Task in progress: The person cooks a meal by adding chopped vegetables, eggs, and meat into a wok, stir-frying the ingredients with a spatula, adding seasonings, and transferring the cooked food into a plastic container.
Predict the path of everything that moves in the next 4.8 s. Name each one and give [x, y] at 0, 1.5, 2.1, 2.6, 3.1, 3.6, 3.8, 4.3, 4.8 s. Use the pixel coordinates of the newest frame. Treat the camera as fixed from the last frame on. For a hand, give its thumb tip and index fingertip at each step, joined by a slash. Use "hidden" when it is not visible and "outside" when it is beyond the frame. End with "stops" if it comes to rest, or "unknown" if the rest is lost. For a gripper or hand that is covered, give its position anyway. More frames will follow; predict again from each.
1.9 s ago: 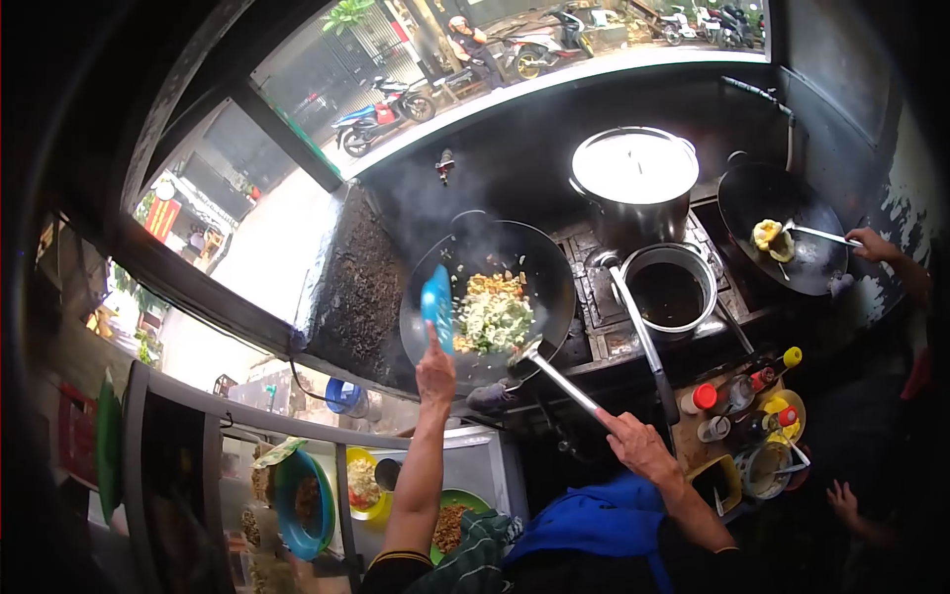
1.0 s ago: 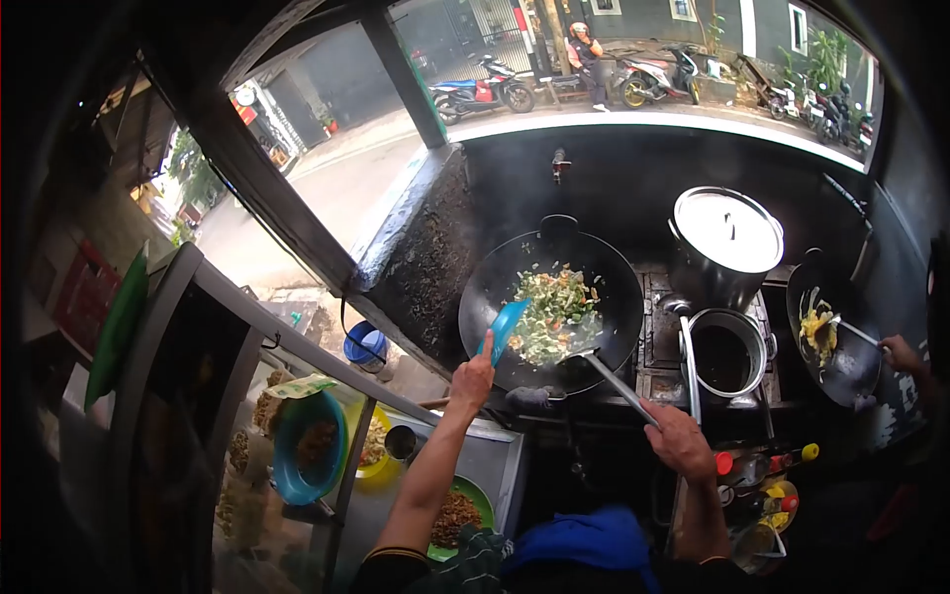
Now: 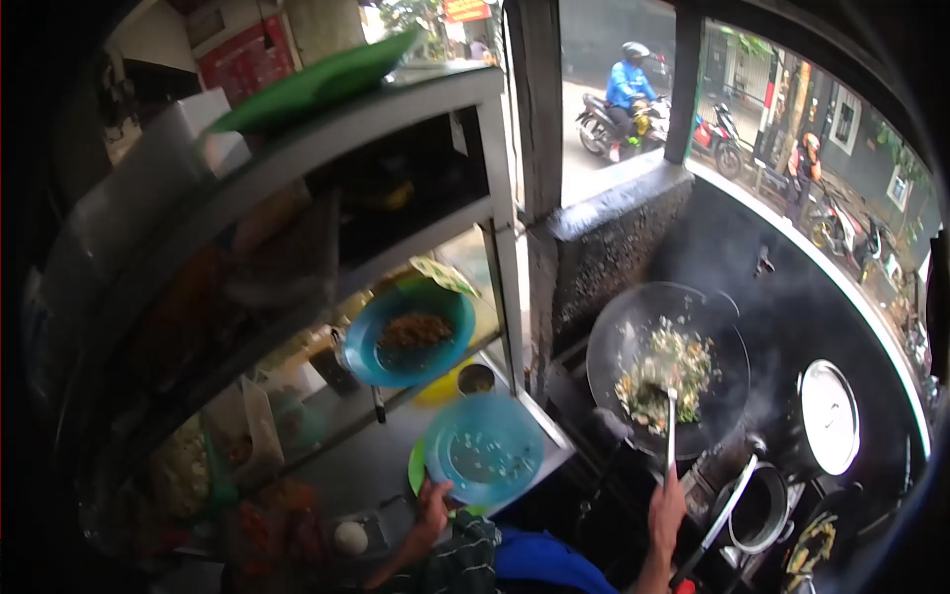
translucent blue plastic plate: [484, 448] [406, 435] stops
long metal spatula: [671, 428] [662, 400] [685, 423] [700, 447] [701, 474] [688, 444] [699, 484] [657, 452] [657, 452]
large black wok: [668, 368] [668, 368] [669, 370] [635, 416] [641, 421] [657, 403] [668, 381] stops
chopped vegetable and egg stir-fry: [665, 377] [662, 361] [677, 358] [658, 393] [662, 383] [664, 371] [656, 394] [658, 377] [658, 377]
grey cloth pot holder: [612, 426] [612, 426] [608, 428] [576, 497] [585, 500] [600, 475] [608, 436] [617, 437] [617, 437]
left hand: [449, 482]/[446, 462] [405, 470]/[406, 477] [625, 422]/[621, 439] [598, 484]/[597, 494] [600, 492]/[601, 500] [611, 472]/[610, 475] [624, 434]/[621, 441] [595, 513]/[583, 511] [589, 509]/[581, 502]
right hand: [659, 488]/[672, 466] [674, 453]/[685, 430] [683, 479]/[693, 456] [703, 508]/[716, 480] [703, 533]/[717, 508] [676, 515]/[695, 493] [696, 538]/[710, 518] [654, 569]/[669, 553] outside

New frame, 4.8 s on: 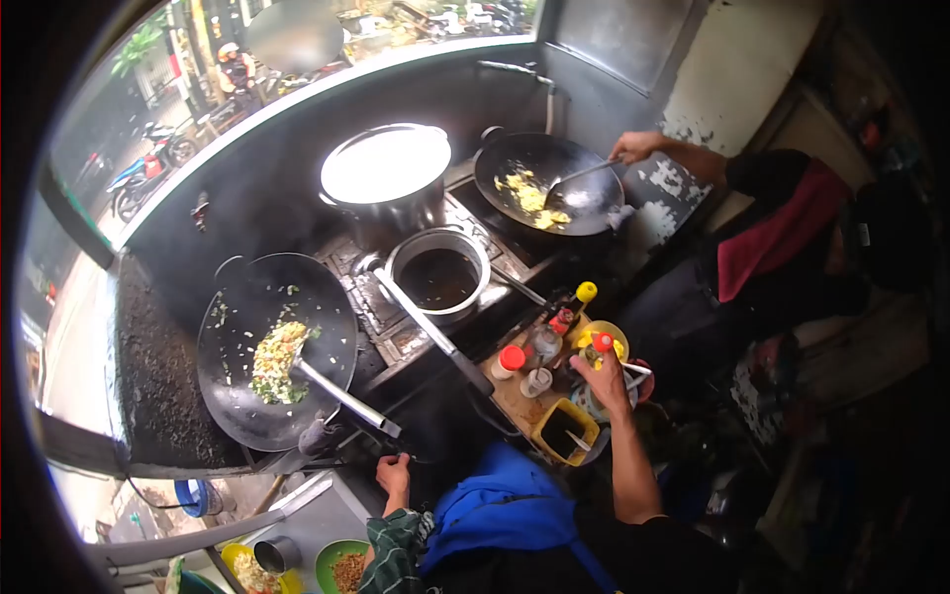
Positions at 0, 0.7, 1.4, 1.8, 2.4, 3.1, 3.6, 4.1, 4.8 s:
long metal spatula: [337, 392] [337, 392] [337, 392] [337, 392] [337, 392] [337, 392] [329, 391] [317, 373] [324, 379]
chopped vegetable and egg stir-fry: [279, 361] [279, 361] [279, 361] [279, 361] [279, 361] [279, 361] [279, 361] [273, 361] [257, 353]
sauce bottle with red cap: [597, 359] [504, 180] [321, 230] [335, 258] [612, 337] [589, 359] [584, 371] stops
left hand: [404, 454]/[397, 460] [401, 459]/[391, 462] [386, 493]/[382, 487] [395, 490]/[396, 485] [404, 460]/[395, 463] [402, 460]/[392, 462] [381, 461]/[379, 459] [401, 460]/[389, 462] [335, 452]/[355, 446]
right hand: [581, 357]/[596, 339] [372, 198]/[347, 178] [271, 298]/[274, 289] [265, 297]/[267, 283] [606, 290]/[620, 267] [585, 342]/[593, 335] [379, 436]/[359, 411] [353, 403]/[332, 381] [373, 419]/[348, 397]

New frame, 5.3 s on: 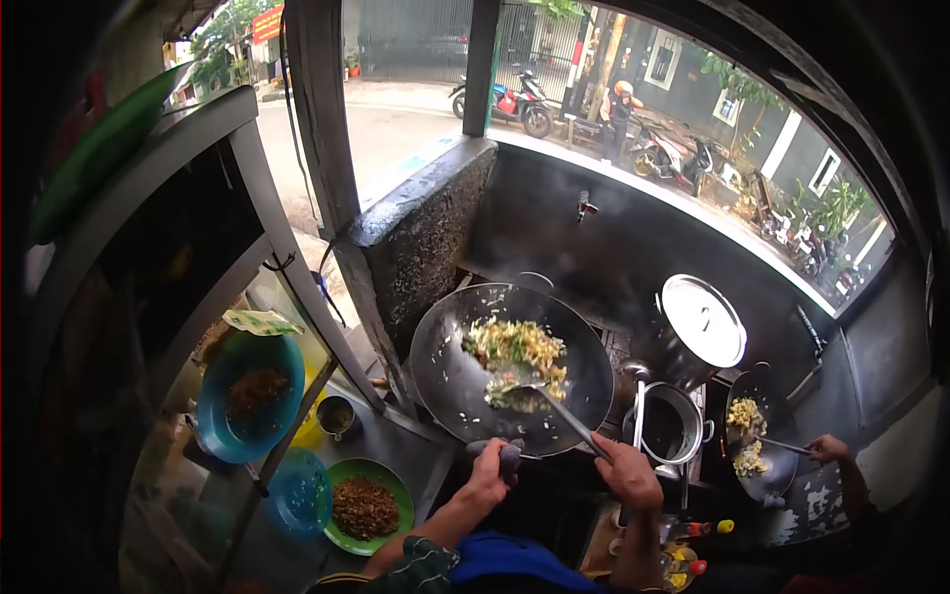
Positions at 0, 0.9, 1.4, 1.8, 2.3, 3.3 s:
long metal spatula: [566, 414] [577, 405] [533, 371] [521, 340] [531, 379] [532, 409]
large black wok: [511, 370] [516, 365] [518, 341] stops
chopped vegetable and egg stir-fry: [515, 358] [513, 341] [517, 347] [511, 336] [508, 327] [509, 346]
grey cloth pot holder: [497, 453] [501, 448] [506, 417] [507, 418] [493, 418] [493, 418]
left hand: [506, 436]/[509, 441] [504, 442]/[507, 444] [512, 406]/[519, 426] [512, 409]/[520, 434] [489, 497]/[489, 505] [394, 548]/[404, 545]
right hand: [591, 451]/[589, 423] [604, 457]/[607, 430] [568, 416]/[568, 395] [541, 376]/[545, 354] [566, 414]/[566, 389] [490, 488]/[493, 487]

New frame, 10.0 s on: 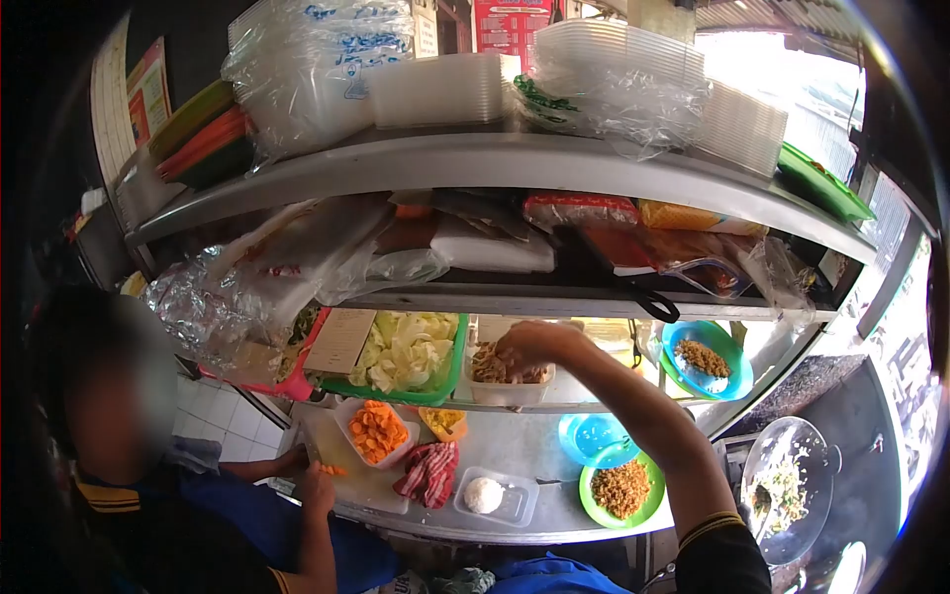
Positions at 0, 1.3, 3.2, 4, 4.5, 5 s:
handful of shredded chicken: [512, 361] [519, 327] [810, 414] [491, 320] [631, 348] [820, 443]
left hand: [328, 479]/[328, 474] [321, 473]/[318, 461] [320, 467]/[320, 463] [313, 469]/[315, 458] [315, 469]/[315, 458] [389, 480]/[388, 468]
right hand: [511, 369]/[505, 358] [521, 323]/[509, 311] [808, 423]/[807, 411] [504, 317]/[503, 304] [642, 355]/[625, 349] [822, 445]/[817, 441]

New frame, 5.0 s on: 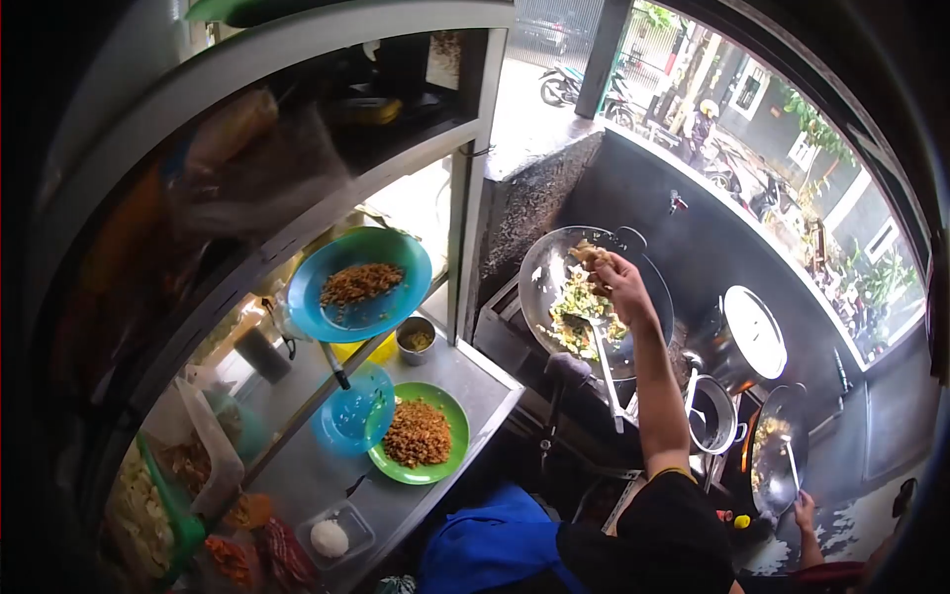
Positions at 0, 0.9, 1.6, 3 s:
left hand: outside/[261, 586] outside outside [342, 589]/[336, 584]
right hand: [595, 260]/[586, 258] [511, 313]/[501, 319] [406, 398]/[401, 399] [227, 458]/[209, 442]

